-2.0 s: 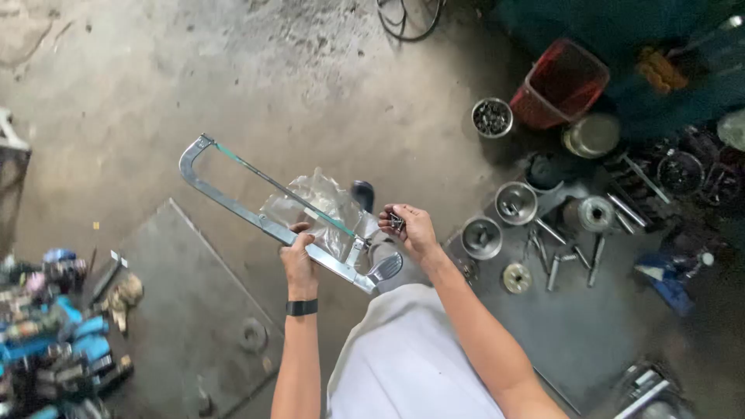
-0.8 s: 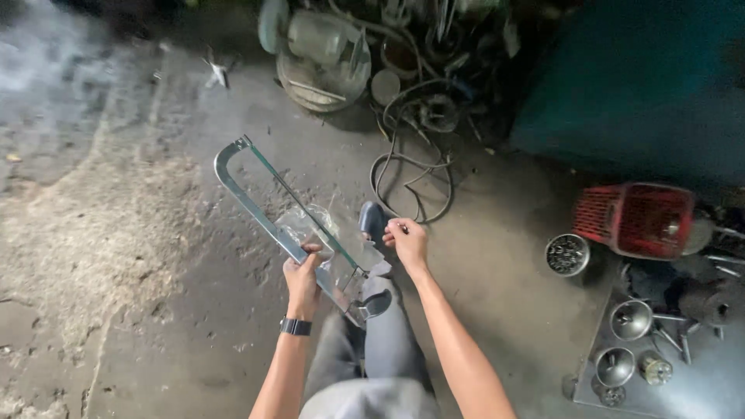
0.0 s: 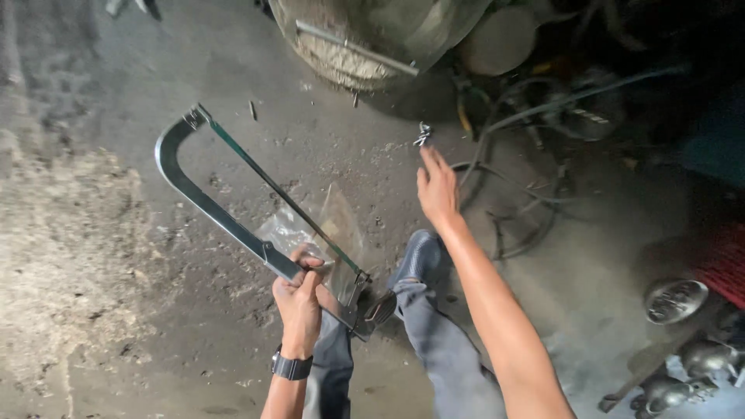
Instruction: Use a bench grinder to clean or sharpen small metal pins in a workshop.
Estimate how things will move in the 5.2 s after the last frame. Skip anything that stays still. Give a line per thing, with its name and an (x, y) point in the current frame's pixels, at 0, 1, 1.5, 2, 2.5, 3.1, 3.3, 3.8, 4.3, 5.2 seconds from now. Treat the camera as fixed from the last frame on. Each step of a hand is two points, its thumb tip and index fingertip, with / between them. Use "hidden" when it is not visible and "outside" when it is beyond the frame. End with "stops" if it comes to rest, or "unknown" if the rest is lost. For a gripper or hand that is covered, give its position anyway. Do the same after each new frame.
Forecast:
clear plastic bag: (317, 239) hidden hidden hidden hidden outside outside outside hidden hidden

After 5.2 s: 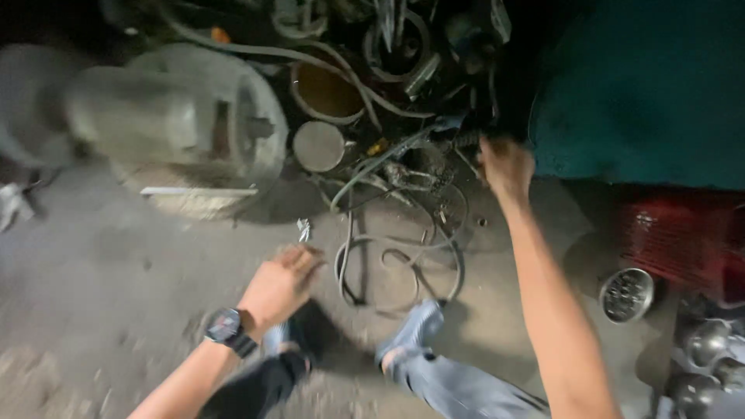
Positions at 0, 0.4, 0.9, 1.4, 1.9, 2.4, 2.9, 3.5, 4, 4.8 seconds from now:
blue-handled welding holder with cable: (452, 123) (454, 119) (475, 135) (529, 156) (503, 172) (434, 137) (424, 141) stops
small metal pin: hidden hidden hidden hidden hidden hidden hidden hidden (270, 198) (251, 177)
left hand: (315, 275)/(320, 263) (336, 228)/(333, 203) (361, 267)/(367, 242) (356, 264)/(359, 241) (351, 261)/(354, 240) (308, 266)/(305, 253) (175, 157)/(168, 162) (260, 235)/(263, 233) (254, 216)/(257, 205) (238, 193)/(245, 186)
right hand: (484, 139)/(483, 153) (448, 108)/(452, 114) (474, 164)/(476, 164) (510, 193)/(511, 185) (499, 203)/(520, 180) (443, 158)/(458, 130) (387, 245)/(390, 223) (287, 234)/(285, 227) (275, 202)/(272, 197) (264, 178)/(256, 183)

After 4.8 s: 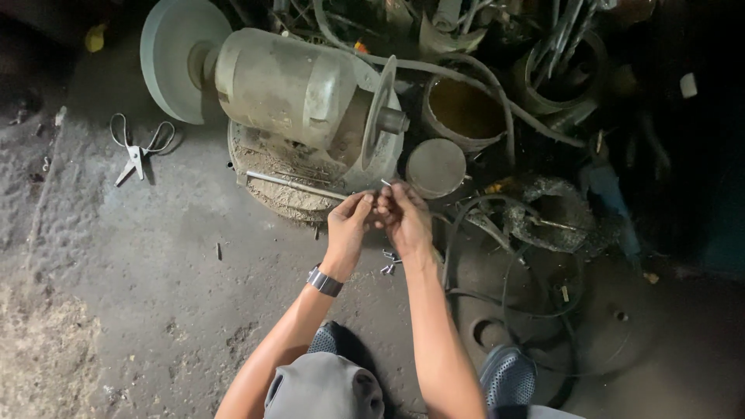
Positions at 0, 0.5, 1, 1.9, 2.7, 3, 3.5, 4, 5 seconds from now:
small metal pin: (387, 183) (373, 173) stops
left hand: (368, 197)/(376, 192) (362, 206)/(366, 197) (360, 208)/(363, 200) stops
right hand: (401, 187)/(390, 192) (383, 176)/(378, 175) (375, 178)/(377, 177) (374, 175)/(376, 176) (376, 179)/(373, 179) (373, 179)/(376, 178) (385, 180)/(379, 178) (373, 179)/(377, 180) (376, 179)/(377, 180)

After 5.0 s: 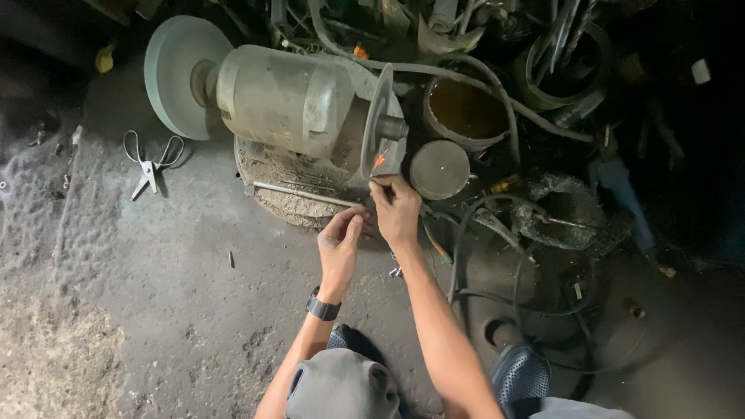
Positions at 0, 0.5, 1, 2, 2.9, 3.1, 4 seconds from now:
small metal pin: (372, 177) (372, 171) (374, 166) (381, 231) (381, 231) hidden hidden
small metal pin: hidden hidden hidden hidden hidden (377, 226) (363, 176)
left hand: (359, 218)/(364, 209) (374, 216)/(379, 209) (374, 216)/(379, 210) (387, 265)/(386, 260) (372, 249)/(372, 242) (372, 235)/(371, 225) (350, 207)/(356, 203)
right hand: (374, 183)/(375, 184) (376, 173)/(378, 170) (375, 170)/(378, 162) (398, 223)/(396, 224) (389, 236)/(390, 231) (384, 223)/(379, 226) (373, 180)/(368, 179)

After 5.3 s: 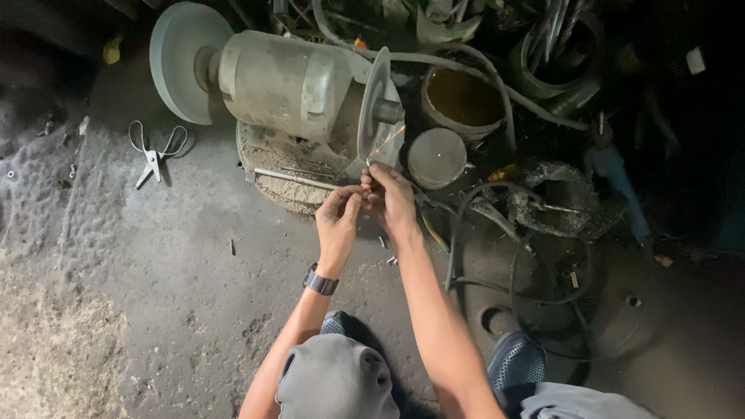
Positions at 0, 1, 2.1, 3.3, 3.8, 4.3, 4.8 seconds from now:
right hand: (375, 167)/(370, 167) (383, 169)/(376, 166) (382, 168)/(375, 167) (380, 169)/(376, 167) (381, 169)/(383, 165) (379, 159)/(381, 155) (380, 154)/(381, 152)

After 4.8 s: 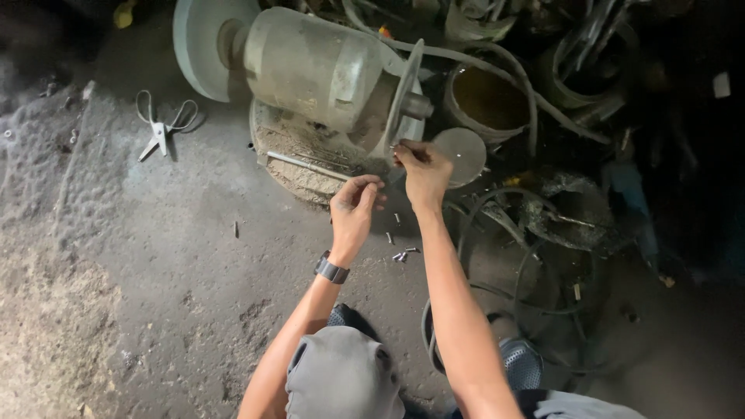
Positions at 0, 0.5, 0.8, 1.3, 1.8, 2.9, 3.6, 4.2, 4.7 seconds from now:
small metal pin: (395, 149) (406, 170) hidden hidden hidden hidden hidden hidden hidden
small metal pin: hidden hidden hidden hidden (392, 209) (397, 161) (385, 161) stops
left hand: (373, 184)/(378, 178) (382, 189)/(385, 181) (364, 210)/(367, 203) (368, 222)/(369, 215) (379, 236)/(379, 230) (379, 187)/(381, 182) (370, 192)/(374, 187) stops
right hand: (399, 146)/(399, 143) (410, 166)/(413, 169) (389, 195)/(388, 193) (392, 209)/(391, 207) (399, 204)/(397, 206) (409, 163)/(402, 162) (397, 164)/(387, 168) (386, 166)/(388, 166) (387, 165)/(384, 164)

